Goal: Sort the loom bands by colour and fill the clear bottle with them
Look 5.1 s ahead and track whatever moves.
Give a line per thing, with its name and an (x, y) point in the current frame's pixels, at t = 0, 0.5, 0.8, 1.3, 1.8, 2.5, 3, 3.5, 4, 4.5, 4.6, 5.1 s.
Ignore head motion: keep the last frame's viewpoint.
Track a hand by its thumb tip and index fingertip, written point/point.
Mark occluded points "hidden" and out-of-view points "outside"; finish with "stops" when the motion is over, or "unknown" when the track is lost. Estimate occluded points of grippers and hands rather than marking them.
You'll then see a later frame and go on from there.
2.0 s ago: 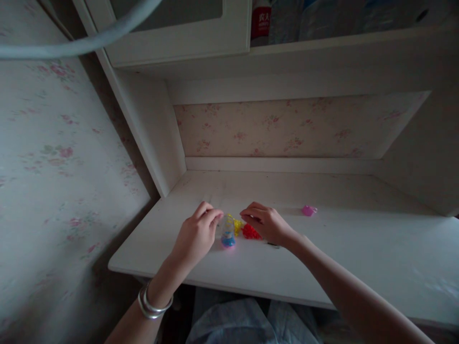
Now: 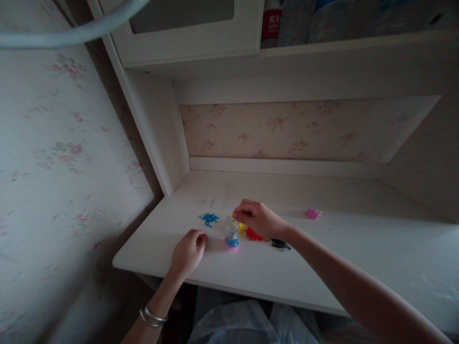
blue loom band: hidden hidden hidden (223, 214) (236, 220) hidden hidden hidden hidden hidden hidden hidden
blue loom band: hidden hidden hidden hidden hidden hidden hidden (227, 209) (235, 218) hidden hidden hidden
left hand: (203, 237)/(206, 237) (207, 230)/(209, 228) (210, 225)/(211, 226) (221, 213)/(222, 213) (237, 216)/(236, 216) (218, 232)/(218, 232) (215, 233)/(215, 234) unknown
right hand: (235, 214)/(235, 221) (243, 212)/(240, 217) (250, 218)/(246, 223) (259, 229)/(253, 233) (265, 236)/(259, 240) (230, 210)/(228, 211) (219, 217)/(218, 217) (228, 205)/(228, 209) (239, 212)/(235, 216) (239, 216)/(235, 218) (242, 213)/(237, 216) (248, 217)/(244, 221)

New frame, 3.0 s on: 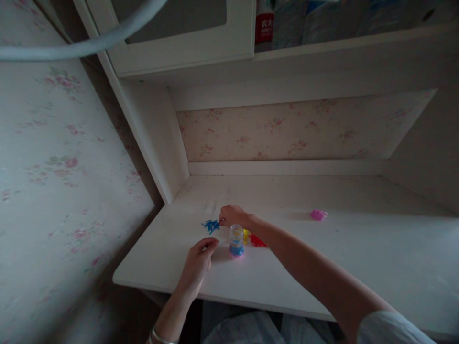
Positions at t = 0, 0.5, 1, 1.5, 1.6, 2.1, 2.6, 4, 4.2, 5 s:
blue loom band: hidden (230, 216) (239, 227) hidden hidden hidden hidden hidden hidden hidden
right hand: (221, 225)/(221, 224) (231, 212)/(231, 215) (243, 220)/(238, 224) (243, 224)/(239, 226) (246, 221)/(241, 223) (253, 224)/(248, 228) (253, 222)/(250, 227) (221, 225)/(218, 224) (220, 223)/(218, 223) (231, 210)/(231, 213)

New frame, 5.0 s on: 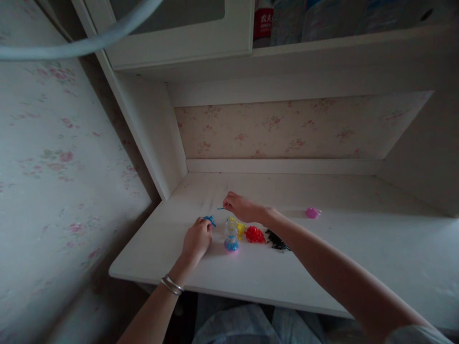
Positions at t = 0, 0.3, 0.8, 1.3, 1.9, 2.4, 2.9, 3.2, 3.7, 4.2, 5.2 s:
blue loom band: (221, 208) (234, 219) hidden hidden hidden hidden hidden hidden hidden hidden hidden
blue loom band: hidden hidden (210, 225) (229, 222) hidden hidden hidden hidden hidden hidden hidden
blue loom band: hidden hidden hidden hidden hidden hidden (210, 218) (225, 207) (233, 223) hidden hidden
left hand: (210, 226)/(211, 228) (206, 225)/(209, 225) (206, 219)/(206, 220) (222, 223)/(225, 220) (211, 222)/(215, 220) (207, 240)/(210, 242) (207, 240)/(210, 242) (207, 241)/(210, 242) (207, 228)/(209, 228) (208, 223)/(207, 224) (223, 220)/(225, 219)
right hand: (226, 207)/(226, 210) (242, 217)/(239, 218) (241, 222)/(239, 222) (254, 228)/(247, 227) (250, 220)/(244, 220) (218, 223)/(215, 221) (214, 216)/(214, 219) (230, 205)/(229, 210) (236, 218)/(238, 221) (235, 220)/(235, 222) (226, 214)/(224, 216)

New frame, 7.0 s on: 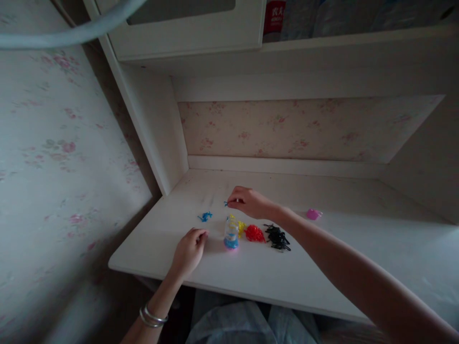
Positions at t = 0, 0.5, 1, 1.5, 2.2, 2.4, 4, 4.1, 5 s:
blue loom band: (226, 203) (233, 221) hidden hidden hidden hidden hidden hidden hidden
blue loom band: hidden hidden hidden hidden (206, 215) (218, 213) hidden hidden hidden
left hand: (206, 233)/(209, 234) (206, 230)/(209, 231) (205, 229)/(207, 228) (203, 220)/(202, 221) (203, 214)/(204, 216) (213, 216)/(214, 215) (208, 241)/(212, 241) (208, 241)/(212, 242) (209, 243)/(214, 244)
right hand: (229, 205)/(227, 207) (241, 217)/(244, 222) (240, 217)/(239, 221) (258, 253)/(253, 256) (261, 259)/(256, 262) (261, 260)/(255, 263) (217, 213)/(209, 209) unknown

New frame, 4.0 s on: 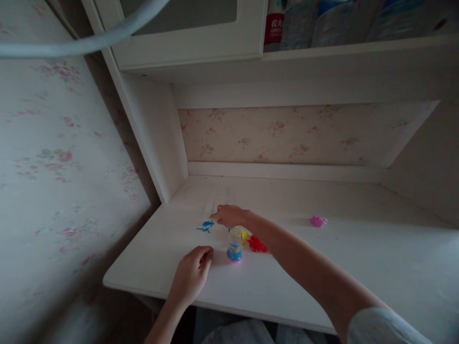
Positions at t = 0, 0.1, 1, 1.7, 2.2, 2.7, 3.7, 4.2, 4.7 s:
blue loom band: hidden hidden hidden (222, 213) (242, 231) hidden hidden hidden hidden
left hand: (211, 253)/(215, 254) (211, 254)/(215, 254) (212, 256)/(218, 257) (205, 247)/(209, 247) (197, 229)/(198, 229) (198, 231)/(200, 231) (229, 233)/(238, 232) (201, 242)/(204, 241) (201, 244)/(204, 244)

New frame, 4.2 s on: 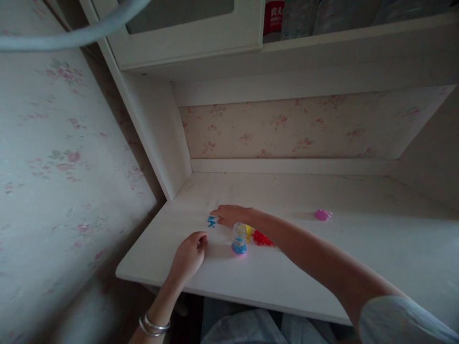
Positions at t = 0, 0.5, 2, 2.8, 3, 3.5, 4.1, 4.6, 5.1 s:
blue loom band: hidden hidden (210, 223) (230, 222) (241, 224) hidden hidden hidden hidden
blue loom band: hidden hidden hidden hidden hidden hidden (215, 219) (224, 209) (233, 225)
left hand: (205, 236)/(208, 236) (206, 238)/(208, 238) (207, 226)/(209, 227) (223, 220)/(224, 220) (235, 224)/(236, 225) (212, 225)/(215, 225) (204, 230)/(207, 225) stops

